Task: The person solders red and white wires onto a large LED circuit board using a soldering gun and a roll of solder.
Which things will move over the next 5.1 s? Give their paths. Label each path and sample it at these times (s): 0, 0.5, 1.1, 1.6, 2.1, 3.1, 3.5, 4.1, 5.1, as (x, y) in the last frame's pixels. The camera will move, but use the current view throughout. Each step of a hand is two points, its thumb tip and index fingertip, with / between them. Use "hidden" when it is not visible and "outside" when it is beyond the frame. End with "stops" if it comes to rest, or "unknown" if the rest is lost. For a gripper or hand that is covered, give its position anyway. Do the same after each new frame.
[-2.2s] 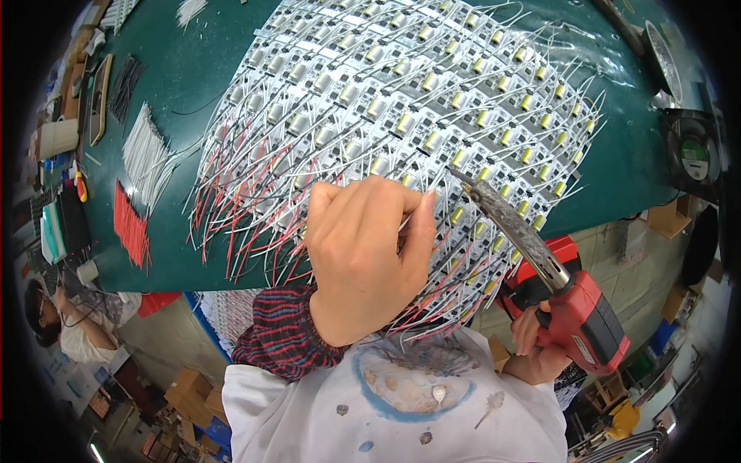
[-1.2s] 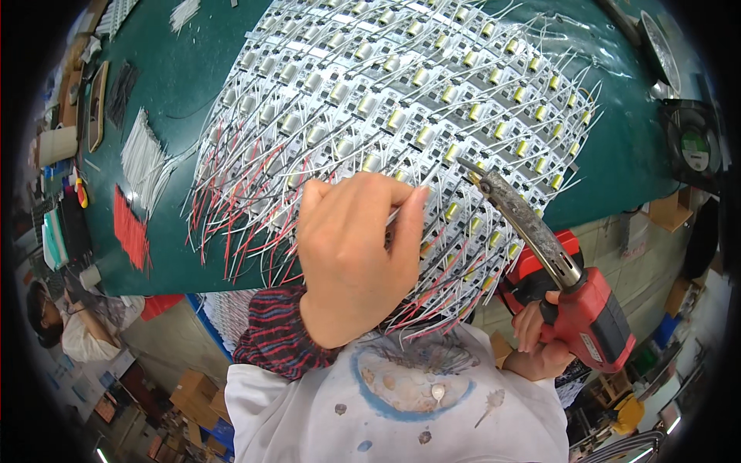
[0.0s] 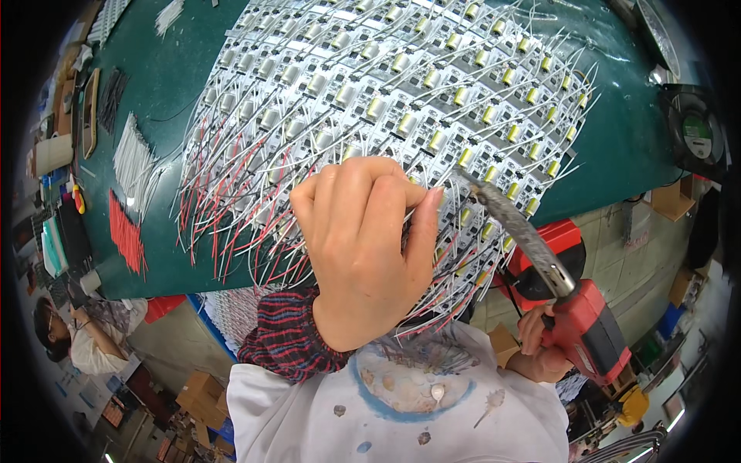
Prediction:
red soldering gun: (570, 301) (586, 303) (574, 302) (580, 305) (594, 305) (572, 315) (562, 314) (599, 315) (603, 277)
bunch of white wires: (445, 178) (439, 180) (464, 199) (461, 198) (470, 203) (488, 212) (487, 212) hidden hidden
left hand: (418, 196)/(412, 198) (412, 202)/(413, 206) (438, 216)/(438, 219) (437, 214)/(436, 219) (412, 282)/(415, 283) (465, 229)/(469, 231) (466, 230)/(471, 229) (462, 223)/(469, 227) (130, 170)/(124, 163)
right hand: (536, 376)/(536, 342) (565, 388)/(552, 310) (560, 386)/(543, 320) (540, 371)/(538, 364) (536, 351)/(532, 347) (540, 354)/(534, 355) (538, 351)/(535, 351) (572, 378)/(573, 298) (587, 333)/(580, 275)

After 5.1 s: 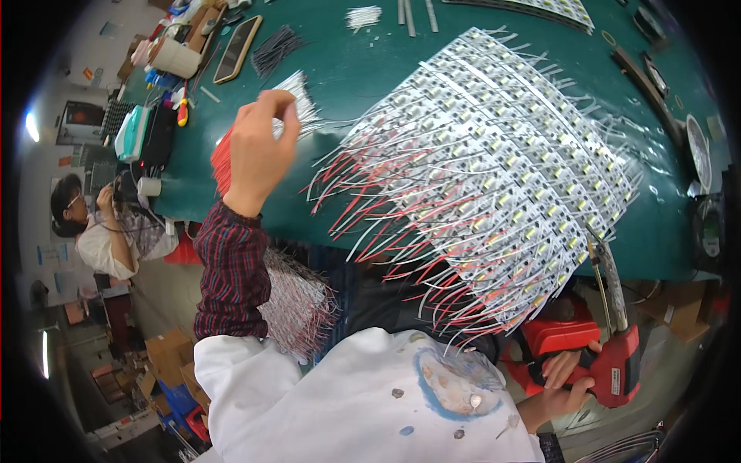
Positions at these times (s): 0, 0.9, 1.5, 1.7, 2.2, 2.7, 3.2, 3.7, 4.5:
red soldering gun: (616, 336) (584, 376) (582, 373) (586, 376) (609, 364) (641, 308) (637, 299) (634, 298) (650, 182)
small bunch of red wires: hidden hidden hidden hidden hidden hidden (228, 138) (230, 131) (419, 68)
left hand: (293, 110)/(292, 101) (540, 267)/(545, 267) (540, 266)/(543, 271) (542, 268)/(546, 273) (545, 271)/(546, 271) (244, 183)/(238, 173) (225, 147)/(224, 135) (227, 136)/(223, 136) (410, 75)/(400, 84)
right hand: (596, 380)/(598, 335) (562, 425)/(573, 369) (548, 429)/(565, 368) (554, 428)/(569, 368) (576, 412)/(592, 350) (610, 361)/(619, 310) (600, 354)/(615, 302) (596, 354)/(613, 305) (604, 303)/(618, 201)

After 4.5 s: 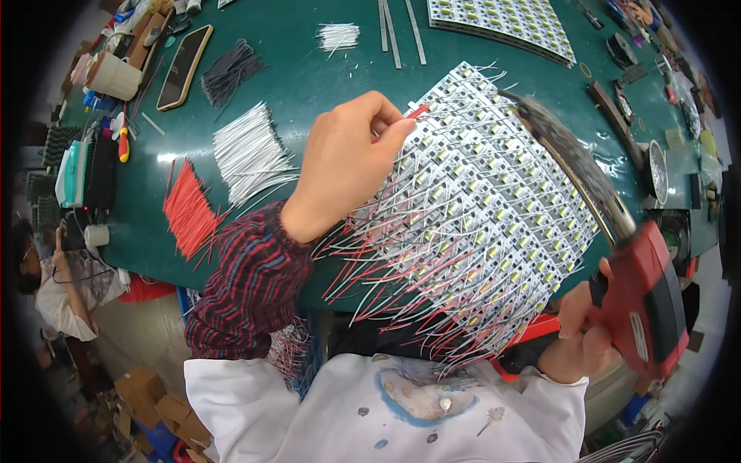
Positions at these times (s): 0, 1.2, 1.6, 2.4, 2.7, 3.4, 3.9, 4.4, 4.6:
red soldering gun: (629, 248) (525, 201) (533, 200) (533, 197) (570, 212) (553, 214) (541, 213) (541, 216) (537, 218)
small bunch of red wires: (415, 113) (393, 145) (394, 144) (385, 126) (399, 132) (409, 156) (406, 161) stops
left hand: (407, 124)/(391, 130) (390, 152)/(377, 159) (388, 153)/(377, 161) (369, 135)/(364, 139) (378, 143)/(383, 131) (410, 159)/(395, 163) stops
right hand: (589, 344)/(597, 254) (529, 273)/(530, 230) (535, 271)/(532, 232) (539, 277)/(538, 231) (583, 282)/(561, 241) (568, 287)/(542, 246) (556, 285)/(540, 245) stops

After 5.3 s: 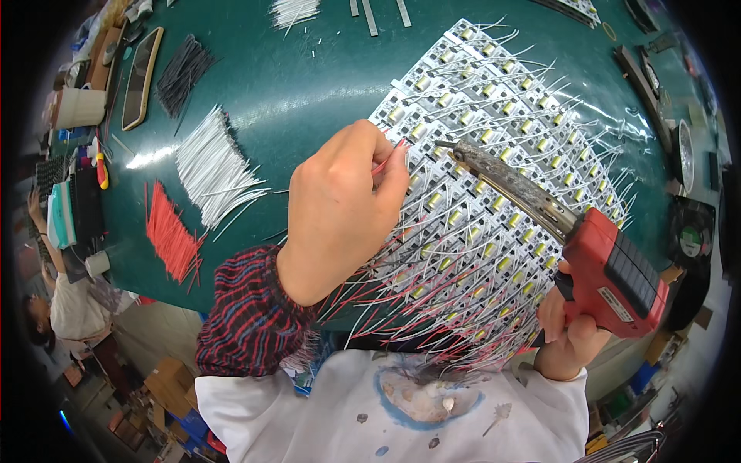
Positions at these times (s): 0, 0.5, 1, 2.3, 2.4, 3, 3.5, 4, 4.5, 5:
red soldering gun: (581, 233) (556, 206) (569, 212) (575, 242) (571, 238) (578, 246) (581, 254) (597, 275) (577, 267) (567, 267)
small bunch of red wires: (389, 156) (389, 154) (391, 154) (414, 175) (413, 175) (419, 172) (409, 171) (441, 179) stops
left hand: (398, 156)/(379, 164) (397, 146)/(378, 155) (397, 148)/(378, 156) (420, 173)/(402, 182) (421, 174)/(403, 182) (422, 174)/(406, 181) (417, 171)/(402, 179) (435, 184)/(423, 190) (434, 193)/(422, 200) unknown
right hand: (590, 326)/(567, 258) (551, 305)/(564, 247) (580, 309)/(571, 255) (581, 334)/(565, 270) (582, 331)/(568, 259) (583, 333)/(568, 271) (587, 346)/(569, 276) (591, 361)/(577, 285) (574, 370)/(554, 296) (565, 354)/(564, 283)

